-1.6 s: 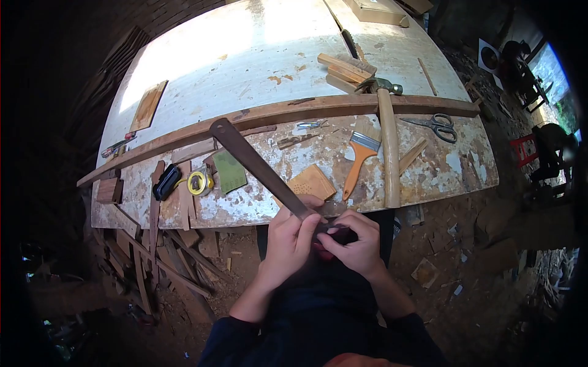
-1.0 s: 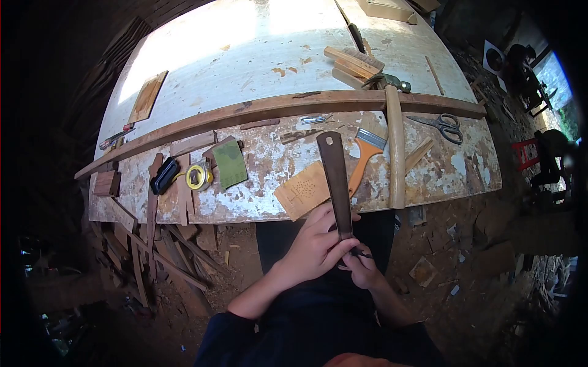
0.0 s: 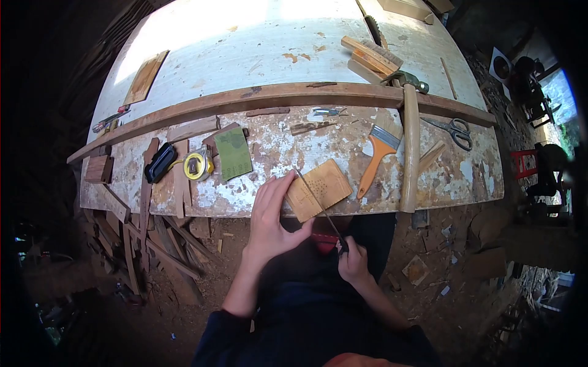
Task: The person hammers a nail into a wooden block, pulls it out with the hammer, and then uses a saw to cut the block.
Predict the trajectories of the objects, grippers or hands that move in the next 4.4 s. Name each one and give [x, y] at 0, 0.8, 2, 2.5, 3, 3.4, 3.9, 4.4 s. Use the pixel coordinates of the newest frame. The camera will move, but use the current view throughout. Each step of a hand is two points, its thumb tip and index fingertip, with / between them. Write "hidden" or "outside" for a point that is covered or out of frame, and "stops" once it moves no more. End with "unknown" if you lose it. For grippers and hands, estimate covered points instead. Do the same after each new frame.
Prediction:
hand saw with black handle: [321, 206] [329, 208] [342, 204] [322, 210] [322, 213] [330, 215] [330, 208] [335, 218]
light wooden block with nail holes: [318, 190] [314, 189] [309, 196] [316, 193] [309, 188] [302, 185] stops
left hand: [312, 217]/[292, 172] [313, 216]/[292, 174] [315, 221]/[280, 158] [313, 226]/[287, 161] [311, 226]/[270, 158] [311, 225]/[273, 155] stops

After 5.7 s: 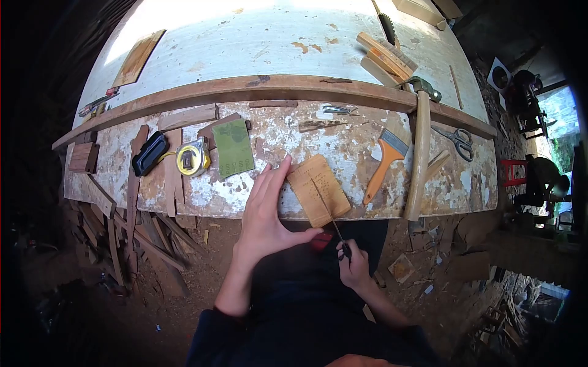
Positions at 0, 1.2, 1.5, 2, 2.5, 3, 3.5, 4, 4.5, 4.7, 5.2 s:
hand saw with black handle: [331, 217] [340, 226] [339, 222] [333, 206] [338, 220] [337, 215] [332, 194] [341, 206] [345, 217] [335, 190] [334, 200]
left hand: [316, 229]/[287, 156] [316, 227]/[283, 155] [315, 226]/[279, 152] [315, 227]/[276, 151] [315, 225]/[275, 148] [315, 224]/[271, 149] [316, 227]/[272, 153] [314, 223]/[271, 150] [314, 224]/[274, 149] stops

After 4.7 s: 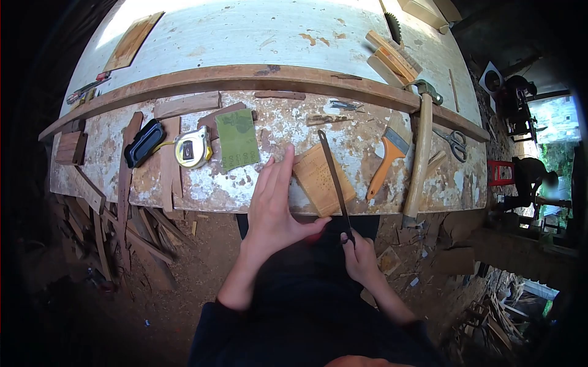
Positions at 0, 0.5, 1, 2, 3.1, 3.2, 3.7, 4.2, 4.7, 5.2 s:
hand saw with black handle: [337, 184] [334, 194] [337, 214] [329, 189] [331, 189] [333, 205] [328, 205] [324, 190] [325, 203] [327, 204]
left hand: [322, 218]/[288, 144] [320, 217]/[292, 144] [322, 218]/[293, 145] [317, 217]/[292, 146] [320, 216]/[295, 145] [318, 215]/[292, 145] [314, 212]/[284, 142] [317, 217]/[290, 145] [312, 208]/[282, 140] [318, 220]/[296, 149]
right hand: [344, 239]/[342, 238] [342, 241]/[341, 240] [338, 238]/[338, 232] [334, 235]/[334, 229] [334, 234]/[333, 233] [337, 235]/[336, 234] [338, 240]/[335, 234] [335, 235]/[333, 224] [335, 242]/[333, 237] [337, 237]/[335, 227]

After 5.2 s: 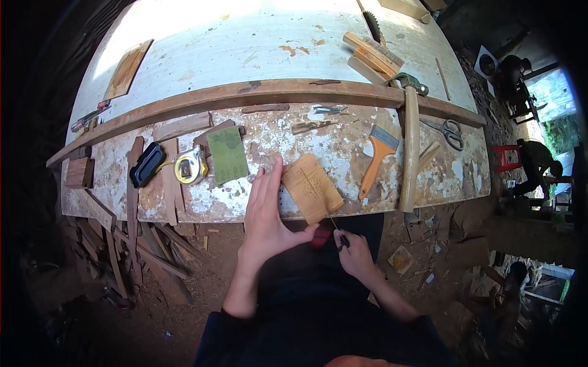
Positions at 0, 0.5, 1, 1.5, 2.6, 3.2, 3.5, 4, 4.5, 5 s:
hand saw with black handle: [324, 207] [320, 208] [351, 195] [338, 191] [330, 189] [332, 203] [335, 206] [331, 199] [334, 209] [332, 200]
left hand: [310, 223]/[278, 157] [310, 222]/[277, 155] [300, 221]/[275, 159] [308, 208]/[277, 160] [309, 218]/[293, 166] [308, 218]/[286, 162] [307, 217]/[287, 163] unknown
right hand: [336, 239]/[334, 229] [332, 236]/[331, 232] [353, 248]/[346, 243] [349, 245]/[345, 239] [341, 240]/[340, 236] [339, 242]/[341, 234] [342, 246]/[342, 237] [340, 243]/[339, 235] [340, 247]/[340, 238] [340, 243]/[340, 233]

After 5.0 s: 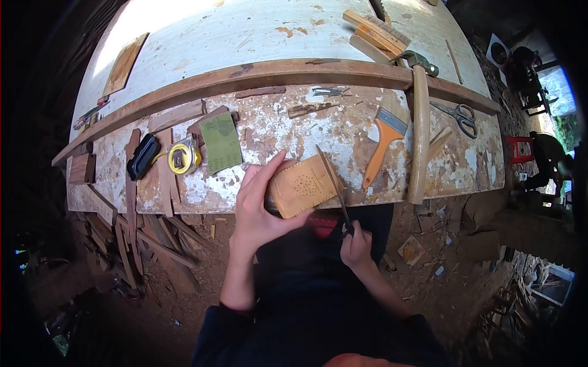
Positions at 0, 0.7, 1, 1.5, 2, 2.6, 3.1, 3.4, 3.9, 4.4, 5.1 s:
hand saw with black handle: [336, 188] [343, 203] [344, 202] [337, 185] [336, 185] [336, 181] [349, 197] [349, 196] [345, 185] [340, 172] [347, 191]

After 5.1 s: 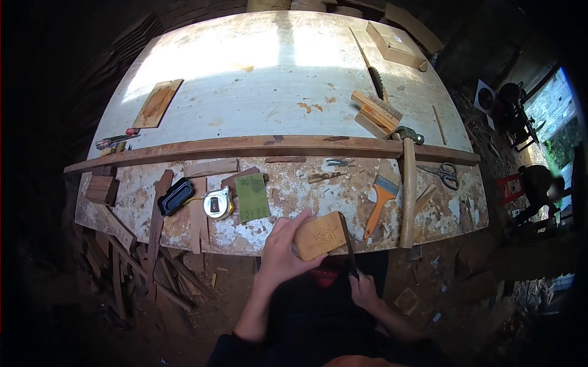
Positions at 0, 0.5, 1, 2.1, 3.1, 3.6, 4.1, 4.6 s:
hand saw with black handle: [349, 244] [344, 228] [348, 243] [350, 245] [342, 220] [346, 234] [351, 257] [351, 256]
left hand: [320, 256]/[308, 209] [322, 255]/[309, 211] [321, 253]/[309, 211] [321, 254]/[311, 214] [321, 254]/[312, 215] [319, 250]/[308, 213] [321, 258]/[315, 219] [320, 259]/[314, 221]

